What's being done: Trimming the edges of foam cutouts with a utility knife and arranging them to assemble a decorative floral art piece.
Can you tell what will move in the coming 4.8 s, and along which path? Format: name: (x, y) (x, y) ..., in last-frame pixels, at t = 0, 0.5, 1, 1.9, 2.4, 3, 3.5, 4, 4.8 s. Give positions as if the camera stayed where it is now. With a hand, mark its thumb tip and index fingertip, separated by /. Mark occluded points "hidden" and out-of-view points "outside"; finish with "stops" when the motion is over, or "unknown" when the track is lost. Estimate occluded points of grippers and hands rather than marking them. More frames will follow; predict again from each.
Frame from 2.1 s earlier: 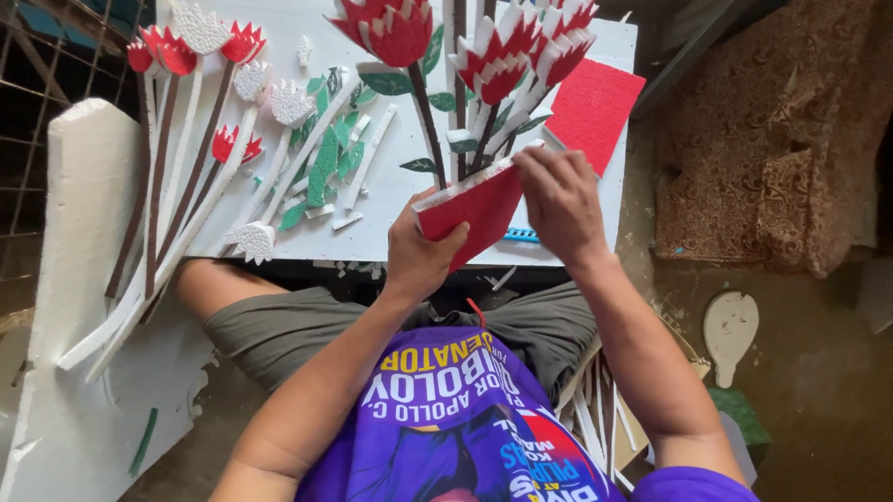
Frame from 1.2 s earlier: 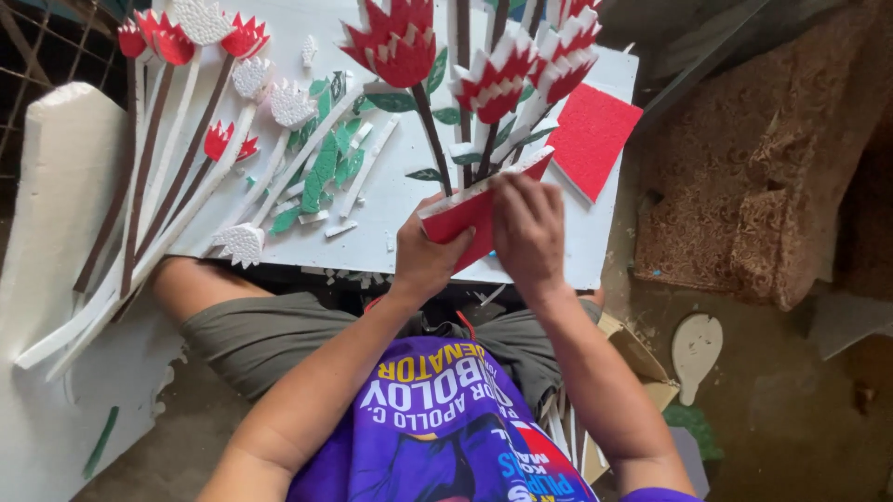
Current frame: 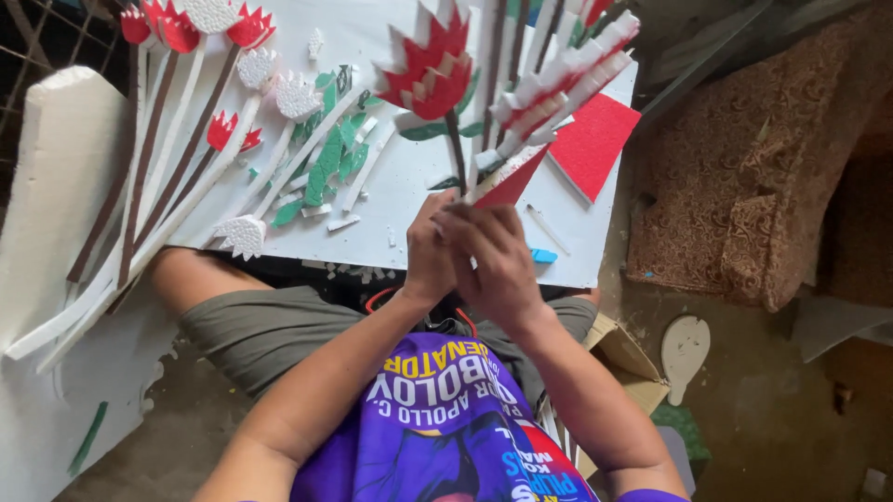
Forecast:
red foam flower pot with tulips: (502, 181) (499, 177) (504, 185) (501, 192) (506, 199) (480, 221) (481, 216) (476, 188) (479, 190)
small dark sandpaper piece: hidden hidden (460, 214) (470, 217) (515, 191) (561, 164) (572, 161) (565, 175) (555, 196)
left hand: (477, 221)/(464, 199) (479, 226)/(472, 215) (477, 221)/(464, 191) (479, 229)/(463, 202) (480, 231)/(466, 205) (476, 243)/(457, 212) (468, 224)/(453, 190) (470, 182)/(446, 167) (475, 183)/(449, 165)
right hand: (445, 233)/(436, 220) (447, 238)/(433, 224) (455, 235)/(442, 211) (462, 242)/(450, 210) (457, 248)/(440, 218) (565, 189)/(550, 166) (576, 184)/(574, 155) (547, 178)/(563, 148) (541, 221)/(558, 197)

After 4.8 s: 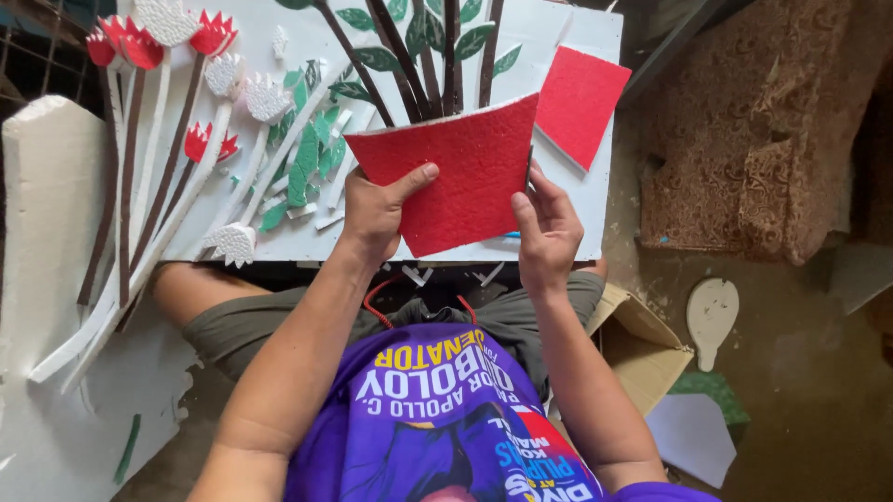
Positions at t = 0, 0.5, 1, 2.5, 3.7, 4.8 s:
red foam flower pot with tulips: (449, 173) (456, 182) (441, 163) (519, 162) (496, 151) (489, 142)
small dark sandpaper piece: (530, 170) (529, 201) (528, 230) (593, 107) (520, 120) (538, 137)
left hand: (443, 166)/(417, 151) (450, 184)/(424, 157) (426, 165)/(403, 138) (501, 216)/(497, 163) (480, 134)/(483, 124) (468, 126)/(470, 120)
right hand: (518, 197)/(534, 170) (535, 182)/(542, 179) (518, 252)/(528, 242) (609, 118)/(611, 102) (518, 158)/(513, 123) (539, 168)/(539, 137)

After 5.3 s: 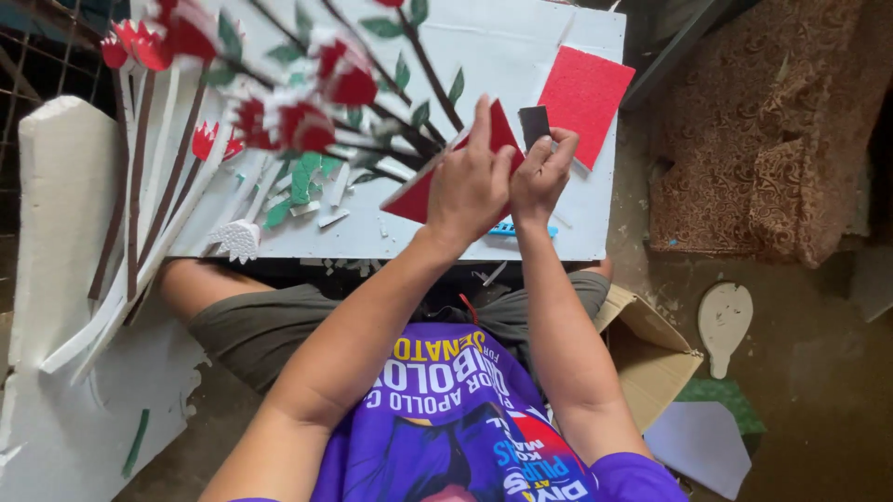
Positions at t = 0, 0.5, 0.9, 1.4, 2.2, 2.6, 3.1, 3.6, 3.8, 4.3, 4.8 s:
red foam flower pot with tulips: (453, 165) (449, 163) (438, 146) (451, 160) (438, 138) (443, 145) (443, 136) (445, 145) (448, 150) (448, 133) (445, 102)
small dark sandpaper piece: (534, 127) (528, 146) (509, 173) (533, 146) hidden hidden (514, 169) (511, 178) (520, 166) (542, 138) (522, 191)
left hand: (505, 147)/(491, 108) (466, 184)/(436, 167) (431, 161)/(414, 148) (442, 173)/(425, 154) (432, 149)/(412, 134) (437, 157)/(418, 141) (440, 154)/(420, 136) (439, 151)/(420, 131) (447, 155)/(427, 137) (443, 139)/(423, 126) (440, 117)/(422, 105)
right hand: (552, 140)/(546, 135) (526, 166)/(525, 161) (514, 193)/(511, 189) (514, 163)/(534, 138) (498, 193)/(512, 174) (514, 173)/(524, 156) (508, 182)/(523, 165) (505, 185)/(520, 169) (526, 130)/(541, 112) (543, 150)/(552, 126) (530, 195)/(538, 186)

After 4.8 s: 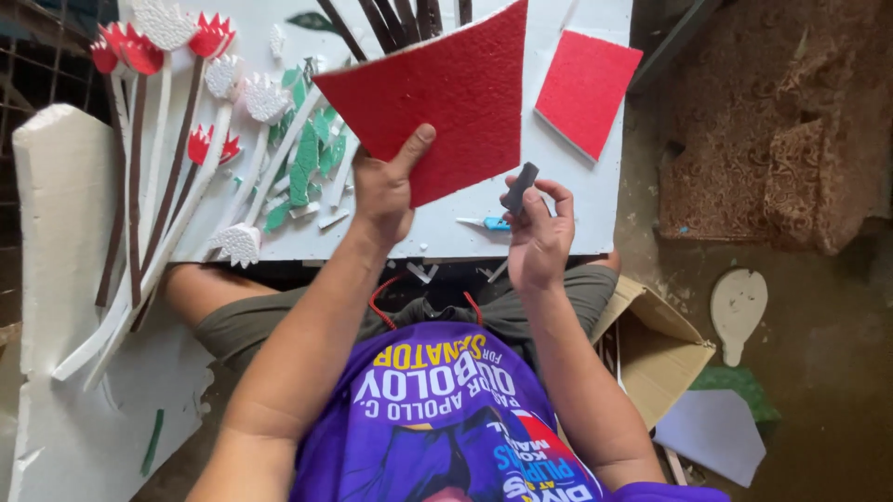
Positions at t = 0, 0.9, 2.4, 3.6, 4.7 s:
red foam flower pot with tulips: (435, 100) (469, 95) (436, 120) (380, 116) (418, 153)
small dark sandpaper piece: (520, 188) (481, 206) (564, 163) outside hidden
left hand: (430, 116)/(412, 103) (479, 130)/(449, 108) (446, 141)/(418, 126) (368, 163)/(353, 112) (420, 174)/(411, 124)
right hand: (528, 192)/(537, 182) (495, 189)/(498, 185) (543, 179)/(567, 152) (431, 27)/outside (417, 108)/(382, 79)

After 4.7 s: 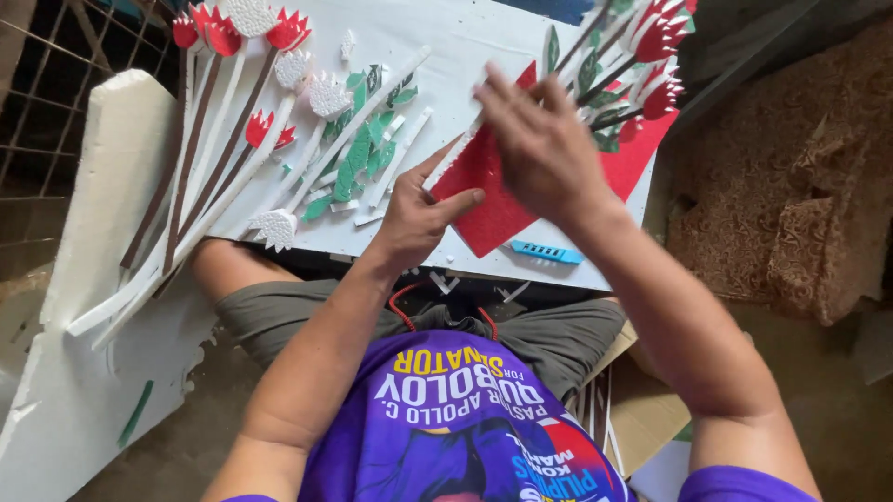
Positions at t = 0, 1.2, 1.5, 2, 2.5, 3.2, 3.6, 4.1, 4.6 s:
red foam flower pot with tulips: (488, 174) (493, 131) (506, 142) (485, 177) (494, 162) (528, 144) (536, 165) (531, 132) (540, 117)
small dark sandpaper piece: hidden hidden hidden hidden (521, 39) (562, 183) (602, 186) (641, 216) (506, 245)
left hand: (487, 193)/(487, 147) (470, 194)/(472, 153) (461, 190)/(456, 190) (473, 188)/(470, 145) (463, 194)/(462, 168) (463, 170)/(475, 145) (516, 177)/(503, 151) (520, 144)/(498, 125) (529, 145)/(503, 119)
right hand: (497, 134)/(473, 103) (476, 163)/(454, 137) (452, 196)/(429, 170) (482, 128)/(466, 109) (542, 56)/(519, 18) (578, 181)/(575, 170) (611, 190)/(609, 180) (628, 212)/(634, 218) (503, 250)/(509, 247)

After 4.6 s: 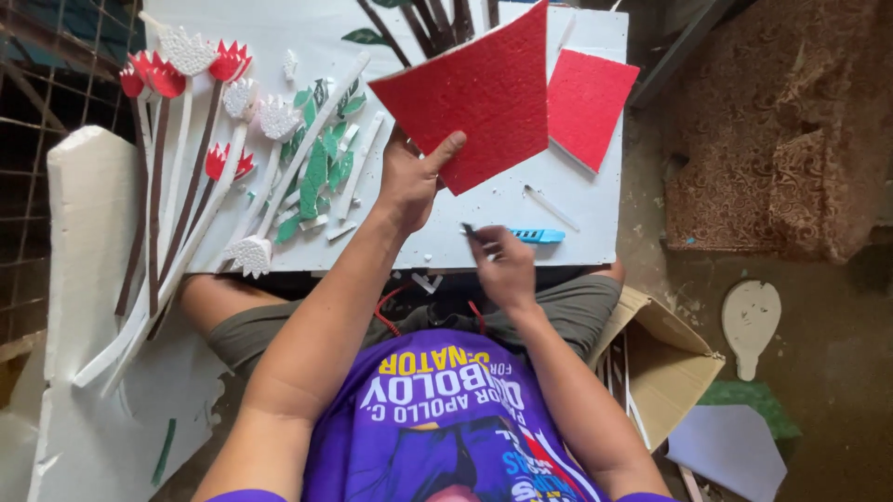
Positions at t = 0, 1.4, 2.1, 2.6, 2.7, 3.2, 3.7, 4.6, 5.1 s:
red foam flower pot with tulips: (472, 100) (456, 219) (434, 135) (430, 133) (431, 133) (429, 135) (429, 135) (425, 135) (450, 160)
small dark sandpaper piece: (472, 234) hidden (515, 187) stops
blue utility knife: (533, 236) hidden (502, 238) (489, 231) (482, 228) (471, 218) (466, 211) (473, 232) (541, 173)
left hand: (464, 130)/(439, 108) (429, 244)/(429, 212) (444, 165)/(413, 158) (442, 166)/(407, 171) (439, 168)/(411, 178) (440, 165)/(417, 178) (442, 162)/(420, 173) (438, 167)/(417, 177) (452, 200)/(429, 193)
right hand: (471, 240)/(476, 236) (521, 220)/(516, 217) (510, 253)/(513, 227) (491, 225)/(481, 229) (487, 222)/(472, 228) (474, 214)/(463, 219) (468, 213)/(463, 220) (475, 237)/(466, 243) (515, 182)/(530, 176)

